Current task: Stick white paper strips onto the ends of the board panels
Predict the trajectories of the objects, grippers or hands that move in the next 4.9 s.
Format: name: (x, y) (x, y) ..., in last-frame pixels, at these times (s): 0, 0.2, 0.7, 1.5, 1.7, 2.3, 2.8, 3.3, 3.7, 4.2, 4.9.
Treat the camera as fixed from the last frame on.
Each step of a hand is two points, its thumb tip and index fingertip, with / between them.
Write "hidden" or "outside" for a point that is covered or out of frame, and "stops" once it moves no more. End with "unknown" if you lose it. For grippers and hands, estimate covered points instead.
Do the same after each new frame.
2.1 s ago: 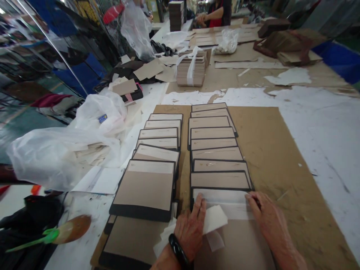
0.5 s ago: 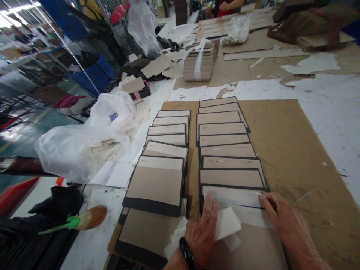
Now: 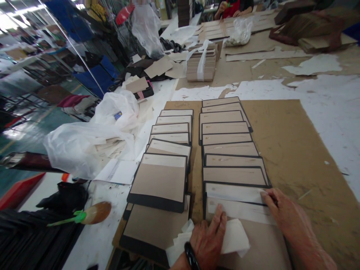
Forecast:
bundle of white paper strips: (217, 239) (217, 240) (218, 242) (202, 253) (201, 253) (207, 246) (212, 259) (290, 268) (288, 258) (286, 258) (307, 261)
black-edged board panel: (250, 240) (250, 240) (250, 240) (250, 240) (250, 240) (240, 241) (272, 254) outside (355, 264) stops
left hand: (212, 241)/(225, 215) (213, 244)/(225, 216) (213, 246)/(225, 217) (194, 246)/(209, 225) (195, 246)/(209, 225) (197, 252)/(205, 223) (206, 254)/(212, 240) (297, 258)/(299, 253) (295, 258)/(302, 241) (296, 261)/(300, 240) (307, 255)/(313, 237)
right hand: (263, 194)/(264, 199) (263, 194)/(264, 199) (263, 194)/(265, 199) (229, 239)/(213, 218) (226, 236)/(211, 216) (278, 248)/(283, 240) (324, 258)/(318, 257) (338, 255)/(338, 242) (333, 240)/(318, 230) (327, 240)/(322, 232) (318, 236)/(311, 228)

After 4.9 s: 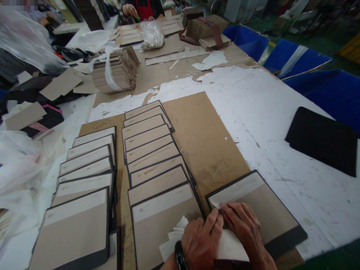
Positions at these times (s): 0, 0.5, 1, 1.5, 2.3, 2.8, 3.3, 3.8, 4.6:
bundle of white paper strips: (217, 244) (210, 238) (190, 258) (151, 253) (147, 251) (136, 261) (131, 251) (110, 269) (139, 234)
black-edged board panel: (166, 221) (166, 221) (166, 221) (168, 241) (215, 214) (240, 199) stops
white paper strip: hidden hidden hidden hidden hidden hidden hidden (158, 206) (157, 191)
left hand: (217, 237)/(221, 216) (210, 240)/(221, 209) (192, 249)/(197, 245) outside/(138, 242) outside/(136, 239) outside/(138, 255) outside outside (133, 237)/(145, 203)
right hand: (226, 211)/(221, 206) (241, 208)/(232, 196) (233, 204)/(231, 194) (200, 223)/(204, 209) unknown

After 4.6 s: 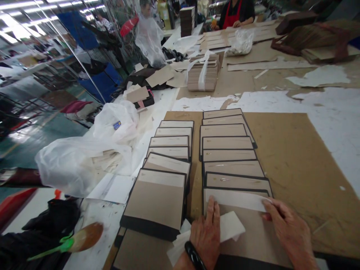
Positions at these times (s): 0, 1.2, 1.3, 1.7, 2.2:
bundle of white paper strips: (214, 232) (216, 227) (216, 226) (213, 227) (208, 218)
left hand: (207, 231)/(218, 204) (203, 225)/(217, 204) (203, 224)/(217, 204) (206, 222)/(222, 202) (190, 222)/(200, 201)
right hand: (267, 202)/(265, 202) (274, 204)/(273, 196) (254, 213)/(244, 197) (242, 215)/(230, 200) (299, 233)/(289, 216)

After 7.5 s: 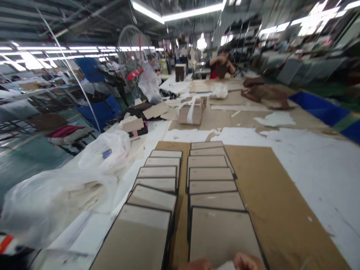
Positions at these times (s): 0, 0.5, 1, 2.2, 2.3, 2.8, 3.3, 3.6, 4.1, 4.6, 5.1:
bundle of white paper strips: hidden hidden outside (211, 257) (213, 258) (212, 257) (212, 253) (207, 241) (203, 237) (204, 242) (204, 240)
white paper strip: hidden hidden (221, 231) (221, 224) (222, 224) (220, 223) (220, 220) (216, 216) (216, 216) (218, 220) (220, 222)

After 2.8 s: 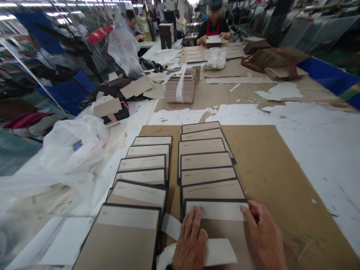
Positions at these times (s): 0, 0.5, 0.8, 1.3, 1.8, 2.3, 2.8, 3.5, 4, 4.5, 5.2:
bundle of white paper strips: (208, 252) (209, 249) (203, 236) (198, 230) (200, 235) (200, 237) (204, 257) (205, 253) (204, 254) (202, 255) (201, 256)
white paper strip: (217, 211) (217, 208) (212, 204) (212, 205) (215, 208) (217, 210) (217, 210) (217, 210) (216, 209) (218, 212) (218, 211)
left hand: (200, 233)/(203, 236) (198, 235)/(204, 234) (188, 235)/(201, 227) (179, 238)/(193, 225) (182, 242)/(192, 229) (185, 242)/(192, 229) (197, 255)/(204, 242) (194, 245)/(205, 238) (197, 242)/(204, 238) (200, 248)/(206, 238) (203, 246)/(207, 238)
right hand: (246, 208)/(249, 204) (250, 208)/(250, 207) (256, 208)/(248, 204) (257, 213)/(252, 207) (257, 216)/(251, 211) (259, 219)/(255, 207) (232, 238)/(239, 217) (254, 231)/(254, 215) (248, 212)/(250, 212) (256, 214)/(252, 214) (257, 215)/(251, 209)

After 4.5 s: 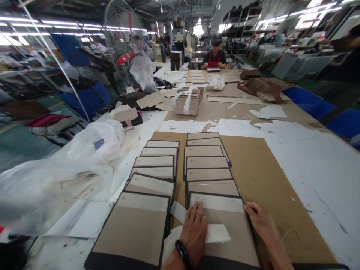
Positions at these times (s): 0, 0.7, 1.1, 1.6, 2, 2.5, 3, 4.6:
bundle of white paper strips: (202, 235) (202, 235) (202, 236) (202, 236) (202, 234) (202, 234) (202, 235) outside
black-edged board panel: (222, 229) (222, 229) (222, 229) (222, 229) (222, 229) (225, 233) (223, 233) outside
left hand: (201, 229)/(206, 222) (204, 226)/(207, 222) (204, 227)/(207, 223) (204, 226)/(207, 221) (204, 224)/(208, 223) (203, 224)/(207, 223) (198, 236)/(206, 224) outside/(176, 267)
right hand: (246, 205)/(244, 207) (247, 204)/(244, 203) (245, 200)/(246, 202) (238, 199)/(237, 197) (236, 199)/(240, 199) (236, 203)/(239, 202) (242, 214)/(235, 209) unknown

